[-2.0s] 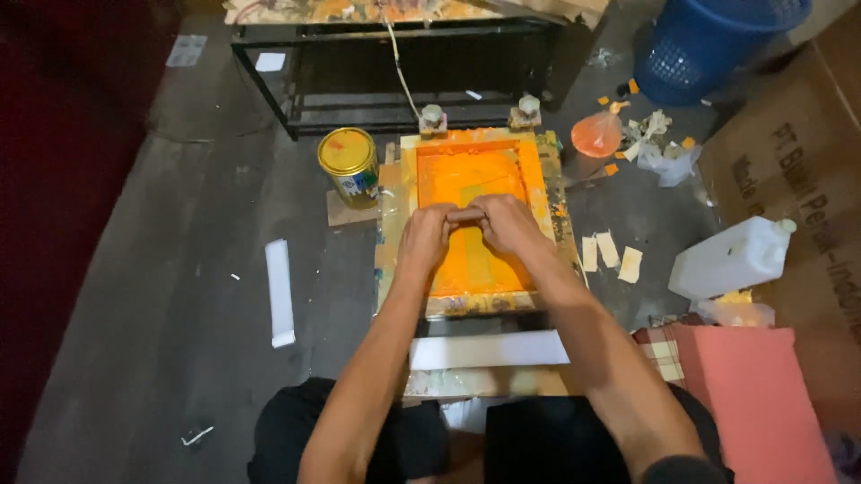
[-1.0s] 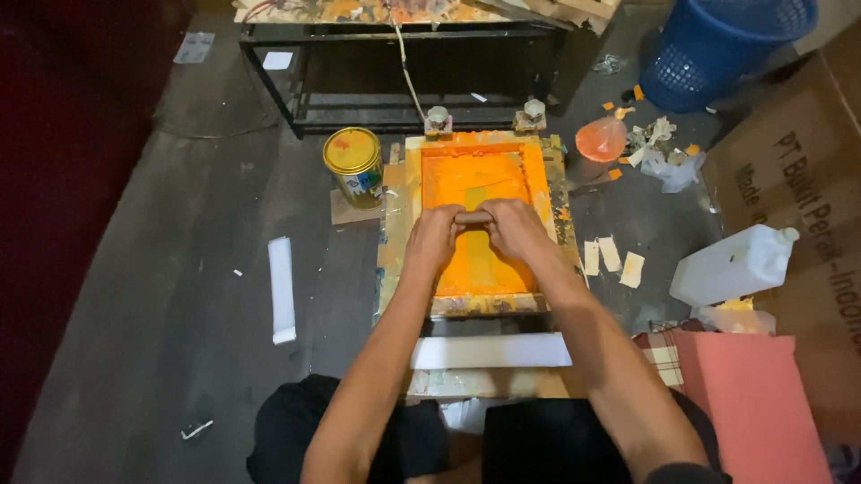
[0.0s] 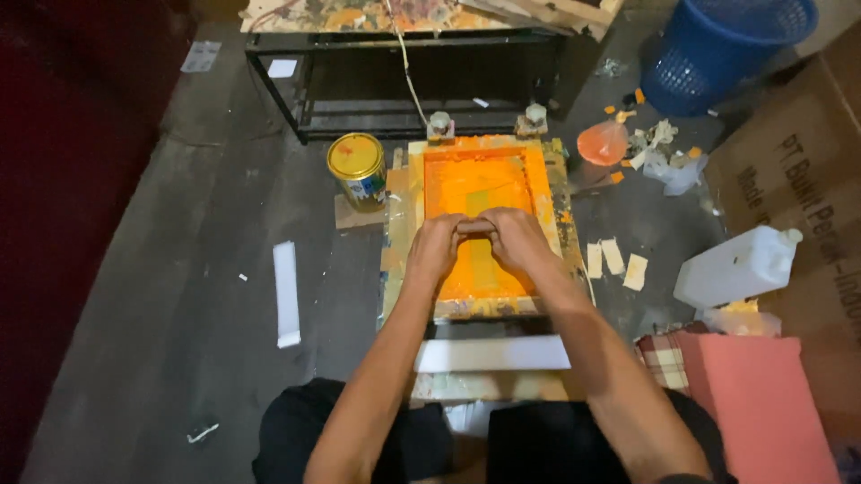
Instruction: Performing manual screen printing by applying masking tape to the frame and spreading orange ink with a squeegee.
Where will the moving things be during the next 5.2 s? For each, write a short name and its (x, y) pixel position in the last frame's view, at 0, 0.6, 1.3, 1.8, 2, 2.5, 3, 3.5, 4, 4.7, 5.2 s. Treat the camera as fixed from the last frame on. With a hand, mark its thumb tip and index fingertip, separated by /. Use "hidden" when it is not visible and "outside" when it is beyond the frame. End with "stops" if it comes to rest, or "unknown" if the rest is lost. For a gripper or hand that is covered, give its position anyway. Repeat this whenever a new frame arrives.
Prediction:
wooden squeegee: (475, 227) (475, 229) (477, 288) (479, 305) (482, 256) (479, 214) (482, 251) (481, 214) (486, 296) (561, 254) (558, 255)
left hand: (451, 231)/(468, 230) (452, 237)/(473, 230) (455, 293)/(472, 282) (455, 300)/(472, 280) (453, 259)/(471, 244) (453, 230)/(469, 225) (456, 257)/(471, 248) (458, 229)/(471, 213) (457, 292)/(474, 281) (452, 273)/(435, 244) (455, 273)/(438, 245)
right hand: (495, 230)/(489, 235) (499, 234)/(485, 238) (499, 286)/(494, 290) (501, 293)/(498, 301) (502, 255)/(494, 263) (499, 228)/(492, 233) (501, 254)/(493, 258) (496, 227)/(484, 223) (498, 293)/(492, 290) (550, 249)/(565, 242) (550, 254)/(575, 236)

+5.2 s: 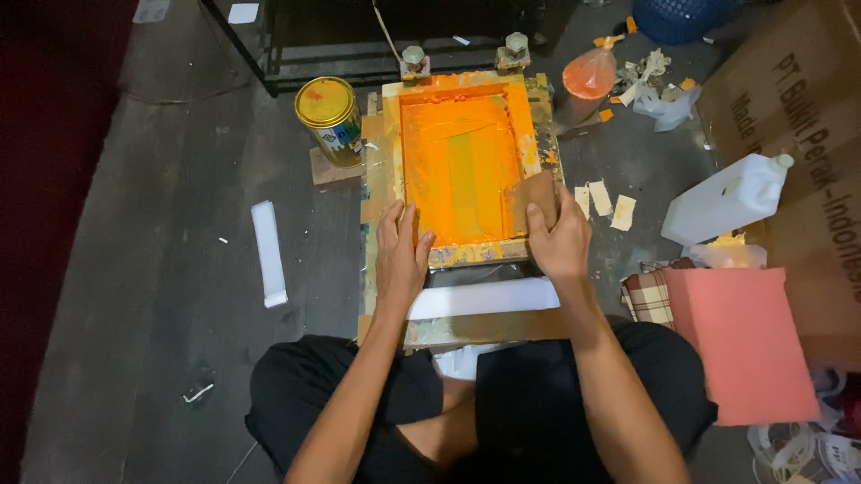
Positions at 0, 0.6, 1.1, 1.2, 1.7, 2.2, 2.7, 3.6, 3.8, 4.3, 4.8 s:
orange-inked wooden screen frame: (461, 168) (462, 172) (460, 170) (462, 169) (466, 162) (464, 133) (462, 133) (465, 172) (471, 175) (457, 162) (457, 162)
single white strip: hidden hidden hidden hidden hidden (468, 227) (465, 226) (451, 297) (454, 283) (342, 275) (186, 243)
left hand: (432, 231)/(413, 202) (438, 252)/(404, 210) (421, 269)/(391, 224) (419, 270)/(391, 226) (417, 271)/(391, 271) (464, 266)/(463, 256) (463, 265)/(466, 255) (420, 292)/(422, 293) (413, 283)/(412, 287) (325, 285)/(321, 297) (186, 293)/(182, 296)
right hand: (532, 206)/(558, 186) (534, 217)/(557, 201) (527, 264)/(559, 209) (529, 264)/(560, 210) (540, 243)/(579, 208) (545, 188)/(598, 175) (544, 185)/(599, 171) (529, 274)/(555, 249) (539, 274)/(553, 255) (356, 254)/(347, 273) (218, 265)/(217, 253)

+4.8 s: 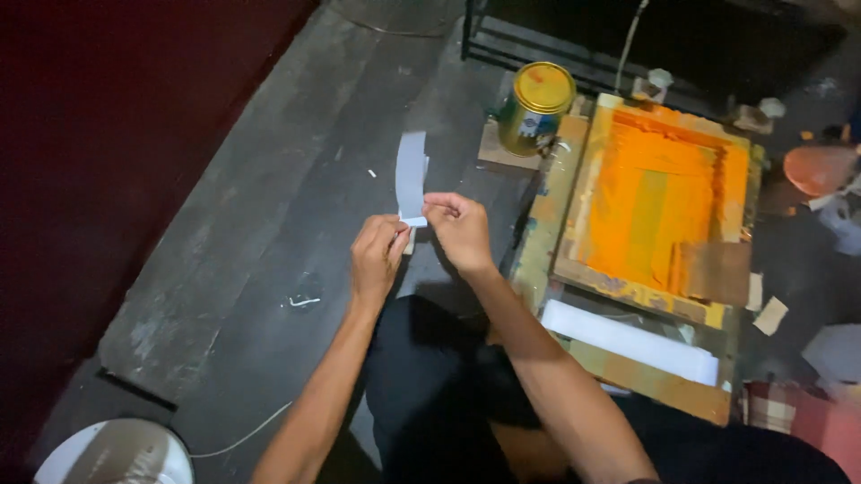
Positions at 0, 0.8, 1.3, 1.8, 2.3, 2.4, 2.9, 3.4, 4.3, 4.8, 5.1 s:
orange-inked wooden screen frame: (661, 210) (661, 210) (661, 210) (661, 210) (661, 210) (661, 210) (661, 210) (661, 210) (641, 214) (654, 211) (664, 202)
single white strip: (410, 179) (397, 188) (401, 185) (425, 219) stops
single white strip: hidden hidden hidden hidden hidden hidden (662, 346) (647, 337) (688, 369) (713, 370) (719, 360)
left hand: (407, 228)/(406, 229) (386, 239)/(380, 216) (395, 232)/(390, 208) (575, 298)/(586, 280) (623, 355)/(627, 335) (619, 353)/(625, 334) (611, 336)/(612, 335) (612, 324)/(621, 319) (583, 300)/(573, 289) (597, 289)/(568, 279) (623, 274)/(594, 271)
right hand: (425, 211)/(425, 199) (405, 231)/(407, 223) (425, 223)/(422, 222) (594, 289)/(596, 272) (681, 353)/(681, 338) (686, 354)/(687, 339) (689, 356)/(706, 333) (683, 355)/(679, 354) (784, 390)/(770, 372) (794, 408)/(780, 383) (758, 416)/(754, 381)

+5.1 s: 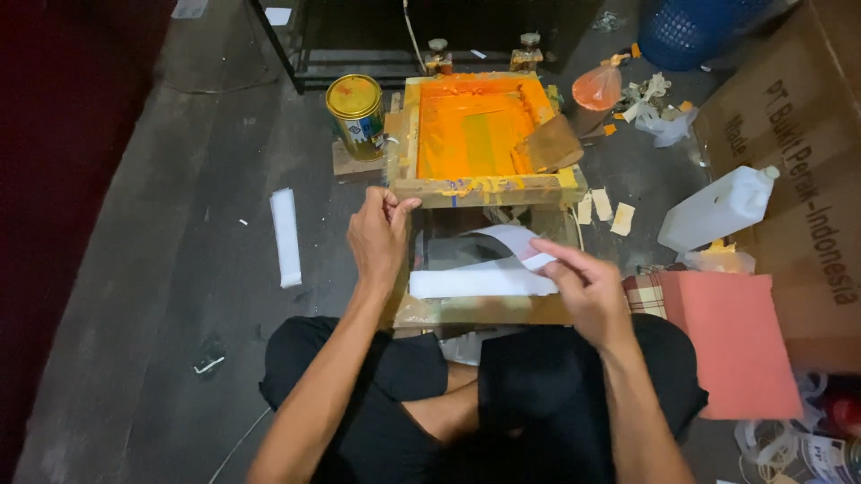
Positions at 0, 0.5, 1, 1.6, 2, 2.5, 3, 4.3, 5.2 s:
orange-inked wooden screen frame: (479, 137) (482, 134) (486, 128) (485, 125) (485, 126) (485, 122) (487, 119) (486, 130) (485, 131)
single white strip: (511, 238) (495, 226) (487, 227) (483, 218) (481, 215) (480, 213) (481, 210) (482, 216) hidden
left hand: (417, 200)/(392, 207) (417, 195)/(395, 204) (417, 183)/(395, 192) (418, 182)/(394, 189) (419, 182)/(395, 189) (416, 177)/(395, 185) (418, 175)/(395, 182) (420, 199)/(393, 193) (449, 265)/(443, 236)
right hand: (551, 268)/(539, 243) (500, 260)/(495, 249) (496, 267)/(488, 252) (490, 267)/(482, 248) (493, 260)/(485, 242) (493, 250)/(486, 233) (492, 248)/(486, 230) (510, 255)/(496, 237) (502, 262)/(502, 246)

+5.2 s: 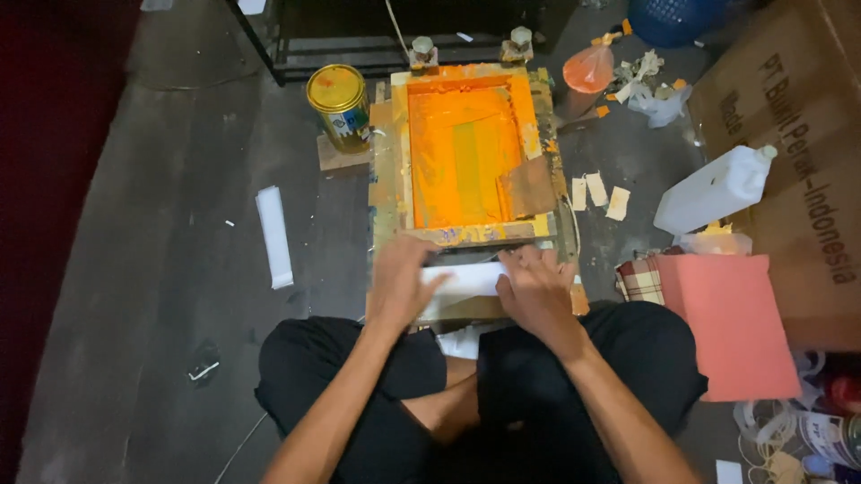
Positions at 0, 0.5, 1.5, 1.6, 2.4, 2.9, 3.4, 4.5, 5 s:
wooden squeegee: (527, 188) (527, 188) (527, 188) (527, 188) (527, 188) (527, 188) (496, 158) (474, 163) (472, 156)
left hand: (446, 278)/(438, 249) (461, 290)/(464, 268) (432, 288)/(426, 259) (433, 286)/(428, 260) (434, 288)/(429, 261) (431, 245)/(430, 224) (452, 181)/(444, 153) (455, 172)/(476, 166) (449, 168)/(466, 162)
right hand: (500, 274)/(500, 257) (512, 284)/(501, 258) (554, 273)/(554, 247) (554, 275)/(555, 250) (541, 284)/(532, 255) (560, 223)/(569, 209) (506, 170)/(512, 153) (495, 170)/(485, 182) (493, 161)/(491, 166)

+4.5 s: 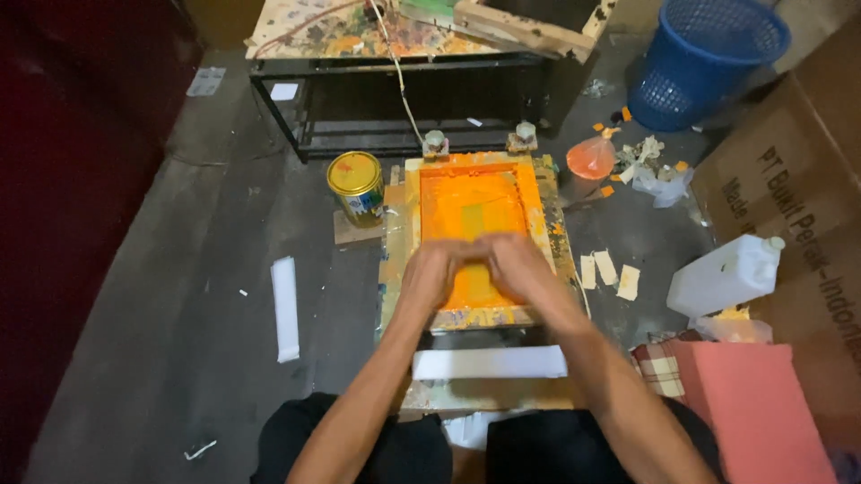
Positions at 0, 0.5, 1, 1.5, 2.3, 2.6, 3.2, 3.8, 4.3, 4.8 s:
wooden squeegee: (472, 251) (471, 242) (472, 270) (469, 244) (466, 232) (473, 265) (467, 228) (473, 291) (465, 226) (470, 290)
left hand: (454, 259)/(474, 253) (449, 253)/(466, 247) (454, 277)/(466, 276) (449, 250)/(465, 241) (446, 240)/(461, 227) (460, 269)/(469, 265) (448, 233)/(462, 235) (454, 296)/(472, 285) (443, 232)/(458, 232) (452, 289)/(466, 293)
right hand: (493, 256)/(484, 267) (491, 246)/(489, 251) (495, 272)/(489, 281) (489, 247)/(483, 253) (489, 239)/(484, 240) (493, 268)/(490, 273) (486, 232)/(481, 237) (493, 292)/(490, 302) (485, 229)/(481, 236) (491, 290)/(488, 299)

